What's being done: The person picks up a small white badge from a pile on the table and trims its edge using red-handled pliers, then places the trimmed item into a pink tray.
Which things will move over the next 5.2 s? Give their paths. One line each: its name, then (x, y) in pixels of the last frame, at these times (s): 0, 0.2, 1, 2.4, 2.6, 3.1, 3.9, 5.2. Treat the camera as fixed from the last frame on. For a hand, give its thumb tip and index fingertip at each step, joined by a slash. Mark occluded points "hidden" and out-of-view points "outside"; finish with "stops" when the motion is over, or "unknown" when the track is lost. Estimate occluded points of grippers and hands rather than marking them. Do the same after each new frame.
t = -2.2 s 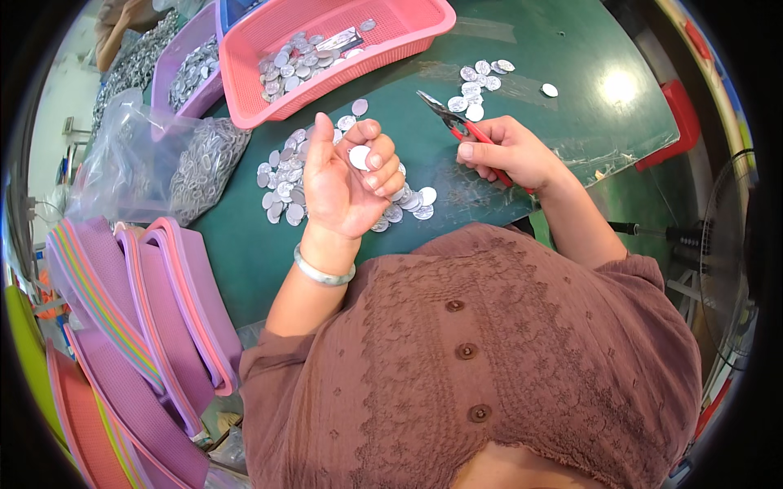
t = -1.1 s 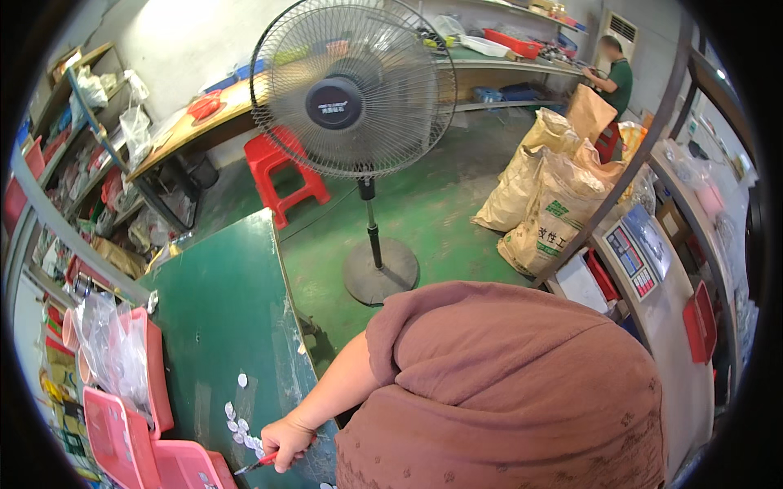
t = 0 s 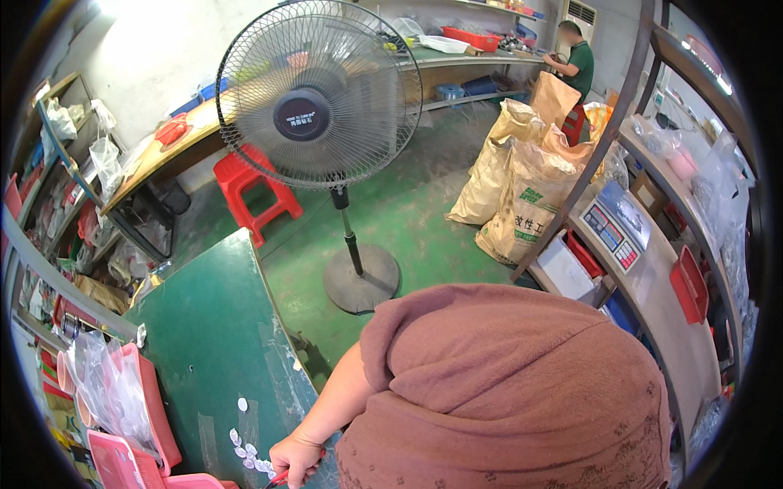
red-handled pliers: (280, 478) (281, 477) (272, 484) (289, 472) (287, 474) (286, 476) outside outside
right hand: outside/(292, 488) outside/(292, 488) outside (302, 481)/(311, 478) (300, 478)/(309, 477) (298, 478)/(308, 478) outside/(337, 482) outside/(339, 485)

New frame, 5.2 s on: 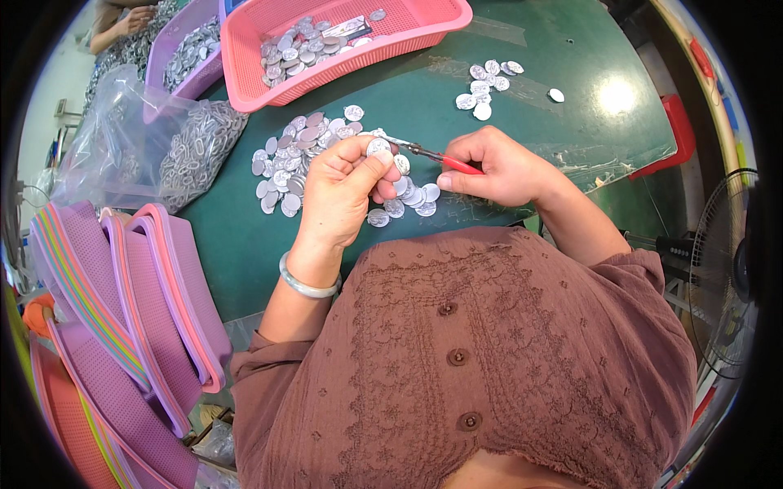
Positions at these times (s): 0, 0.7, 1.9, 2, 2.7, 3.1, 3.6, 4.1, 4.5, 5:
red-handled pliers: (445, 161) (448, 140) (454, 149) (454, 149) (453, 160) (454, 162) (453, 162) (454, 164) (454, 165) (460, 144)
small white oval badge: (378, 149) (257, 39) (300, 42) stops
small white oval badge: (354, 112) (354, 112) (383, 131) (382, 130) (385, 144) (386, 146) (387, 145) (387, 146) (388, 147) (385, 134)
left hand: (386, 150)/(392, 152) (261, 44)/(265, 37) (384, 128)/(392, 122) (385, 127)/(393, 122) (400, 144)/(394, 136) (399, 145)/(397, 141) (401, 143)/(400, 141) (401, 146)/(399, 141) (400, 146)/(400, 141) (391, 138)/(391, 128)
right hand: (442, 185)/(472, 180) (445, 170)/(456, 170) (450, 180)/(468, 174) (450, 181)/(469, 174) (448, 190)/(471, 179) (449, 190)/(475, 182) (447, 191)/(470, 182) (448, 190)/(466, 186) (448, 192)/(461, 190) (454, 173)/(464, 178)

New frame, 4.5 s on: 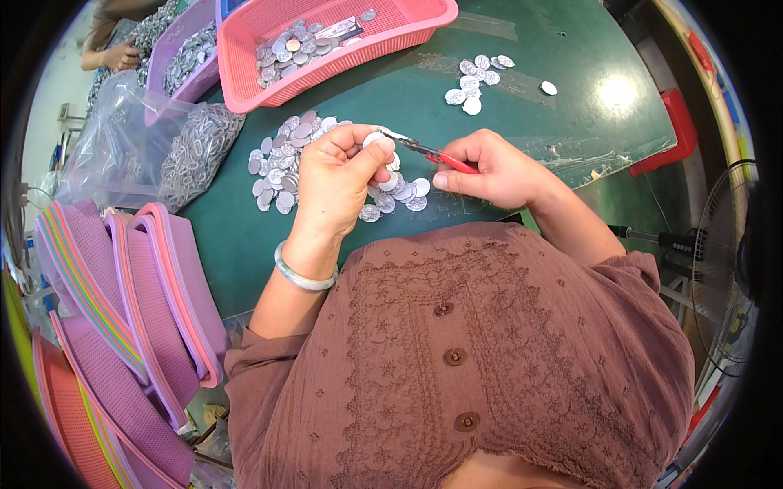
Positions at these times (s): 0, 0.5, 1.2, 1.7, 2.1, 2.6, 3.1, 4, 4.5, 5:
red-handled pliers: (444, 159) (450, 138) (447, 139) (446, 137) (452, 132) (452, 132) (447, 150) (410, 162) (434, 131) (474, 135)
small white oval badge: (376, 142) (372, 130) (356, 147) (354, 151) (256, 41) hidden hidden hidden hidden hidden
small white oval badge: hidden hidden hidden hidden (367, 134) (390, 158) (385, 136) (360, 142) (384, 112) (434, 112)
left hand: (388, 141)/(388, 137) (379, 134)/(380, 124) (303, 114)/(377, 124) (298, 116)/(390, 119) (262, 42)/(262, 37) (392, 160)/(378, 154) (385, 136)/(385, 125) (353, 148)/(355, 140) (386, 112)/(389, 107) (434, 110)/(437, 110)
right hand: (437, 186)/(452, 184) (444, 167)/(455, 172) (443, 168)/(455, 173) (444, 166)/(455, 171) (446, 158)/(457, 163) (448, 159)/(456, 165) (443, 178)/(464, 175) (411, 186)/(421, 179) (434, 161)/(449, 162) (469, 166)/(480, 169)

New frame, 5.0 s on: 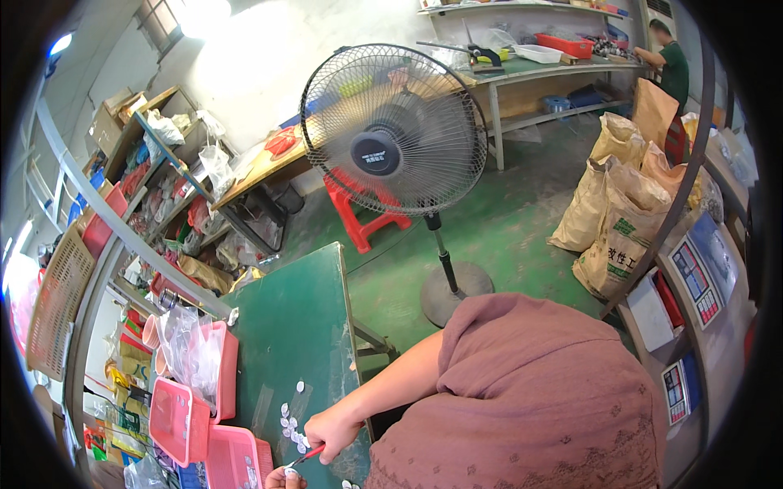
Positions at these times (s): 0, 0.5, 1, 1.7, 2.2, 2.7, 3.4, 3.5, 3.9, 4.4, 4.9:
red-handled pliers: (312, 454) (316, 461) (314, 457) (308, 439) (307, 438) (308, 439) (320, 456) stops
small white oval badge: (291, 473) (300, 475) (290, 483) outside hidden hidden hidden hidden hidden hidden hidden
left hand: (290, 473)/(292, 470) (295, 478)/(293, 474) (265, 488)/(276, 478) outside/(256, 472) outside (312, 488)/(307, 487) (294, 480)/(295, 479) (296, 481)/(298, 479) (301, 481)/(301, 479) stops
right hand: (328, 461)/(336, 451) (331, 470)/(337, 456) (329, 470)/(334, 456) (321, 450)/(330, 443) (317, 449)/(328, 441) (319, 449)/(329, 442) (332, 466)/(338, 454) stops

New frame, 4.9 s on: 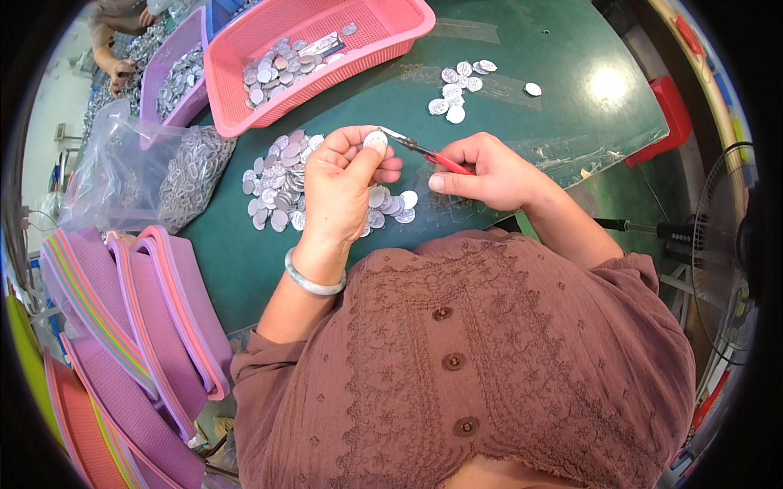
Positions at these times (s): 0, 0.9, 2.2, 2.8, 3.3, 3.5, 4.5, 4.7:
red-handled pliers: (439, 159) (446, 143) (445, 140) (446, 140) (437, 156) stops
small white oval badge: (374, 142) (359, 136) hidden hidden hidden hidden hidden hidden
small white oval badge: hidden hidden (362, 164) (360, 154) (367, 142) stops
left hand: (379, 142)/(380, 134) (332, 135)/(362, 127) (352, 185)/(369, 168) (358, 161)/(355, 152) (368, 144)/(372, 134) (370, 142)/(373, 131) (375, 142)/(377, 139) (377, 143)/(377, 138)
right hand: (433, 186)/(448, 186) (440, 168)/(459, 176) (440, 165)/(456, 173) (440, 165)/(458, 174) (433, 189)/(452, 177) (434, 188)/(454, 176) stops

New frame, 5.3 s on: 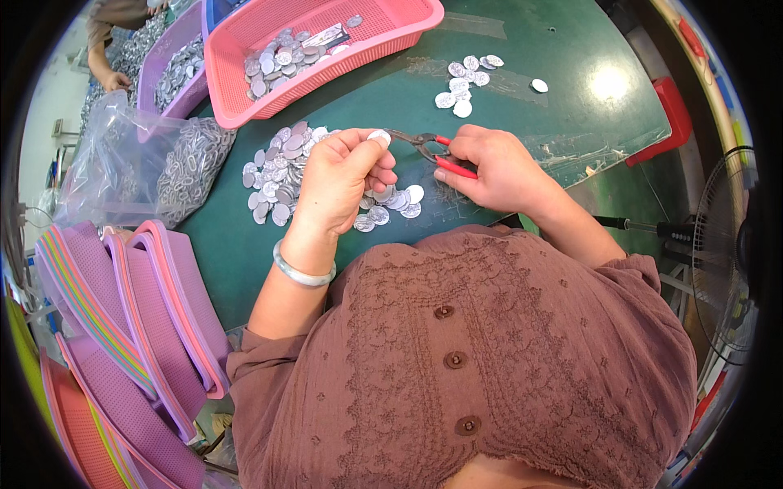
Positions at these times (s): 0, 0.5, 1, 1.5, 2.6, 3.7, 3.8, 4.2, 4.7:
red-handled pliers: (443, 152) (443, 152) (446, 157) (467, 130) (501, 106) (488, 114) (488, 115) (454, 145) (451, 140)
small white oval badge: (379, 139) (379, 138) (382, 139) (383, 127) (439, 96) stops
left hand: (384, 137)/(388, 139) (386, 137)/(391, 142) (384, 139)/(392, 139) (387, 128)/(395, 126) (370, 200)/(377, 188) (373, 151)/(367, 141) (373, 149)/(367, 138) (375, 141)/(378, 122) (350, 134)/(369, 118)
right hand: (443, 177)/(465, 169) (442, 175)/(458, 168) (444, 182)/(466, 185) (464, 155)/(475, 164) (494, 122)/(493, 137) (480, 139)/(491, 148) (478, 142)/(491, 151) (454, 177)/(470, 169) (450, 172)/(466, 166)

